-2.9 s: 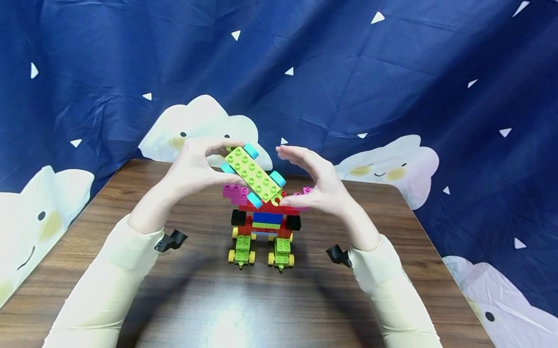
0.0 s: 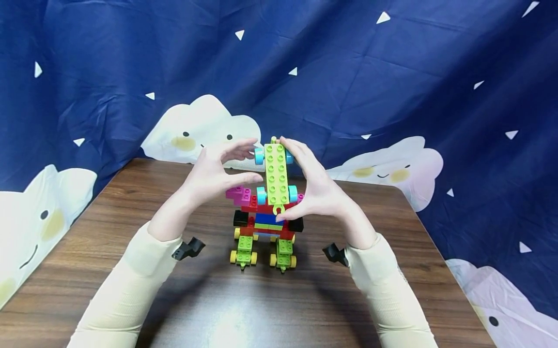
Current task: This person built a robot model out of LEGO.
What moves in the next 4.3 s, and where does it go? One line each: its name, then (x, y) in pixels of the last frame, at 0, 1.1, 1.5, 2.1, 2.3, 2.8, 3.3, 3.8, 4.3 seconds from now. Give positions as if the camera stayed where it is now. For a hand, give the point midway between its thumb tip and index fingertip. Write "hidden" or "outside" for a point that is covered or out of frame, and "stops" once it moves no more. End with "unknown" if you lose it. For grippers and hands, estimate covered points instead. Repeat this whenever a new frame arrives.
lime green LEGO car base with blue wheels: (276, 175) (279, 159) (278, 159) (273, 165) (276, 174) (279, 187) (281, 184) (285, 167) (284, 166)
left hand: (265, 160) (282, 170) (281, 169) (274, 174) (275, 182) (278, 194) (277, 188) (275, 171) (275, 168)
right hand: (285, 176) (287, 163) (292, 164) (297, 155) (293, 166) (288, 184) (292, 180) (297, 165) (296, 166)

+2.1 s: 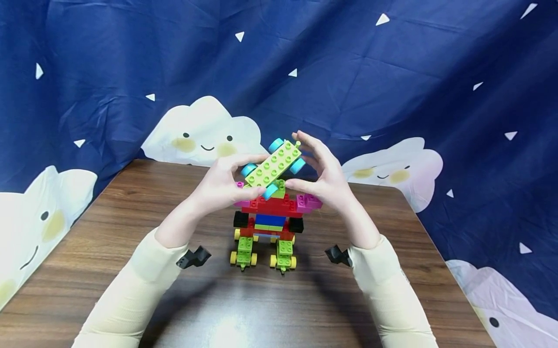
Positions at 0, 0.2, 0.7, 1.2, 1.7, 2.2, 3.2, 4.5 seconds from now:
lime green LEGO car base with blue wheels: (273, 165) (276, 175) (279, 187) (281, 184) (285, 168) (284, 167) (281, 174) (279, 178)
left hand: (274, 175) (275, 183) (278, 195) (277, 189) (275, 171) (275, 168) (274, 174) (271, 178)
right hand: (297, 156) (293, 167) (288, 184) (292, 181) (297, 166) (296, 166) (292, 177) (291, 183)

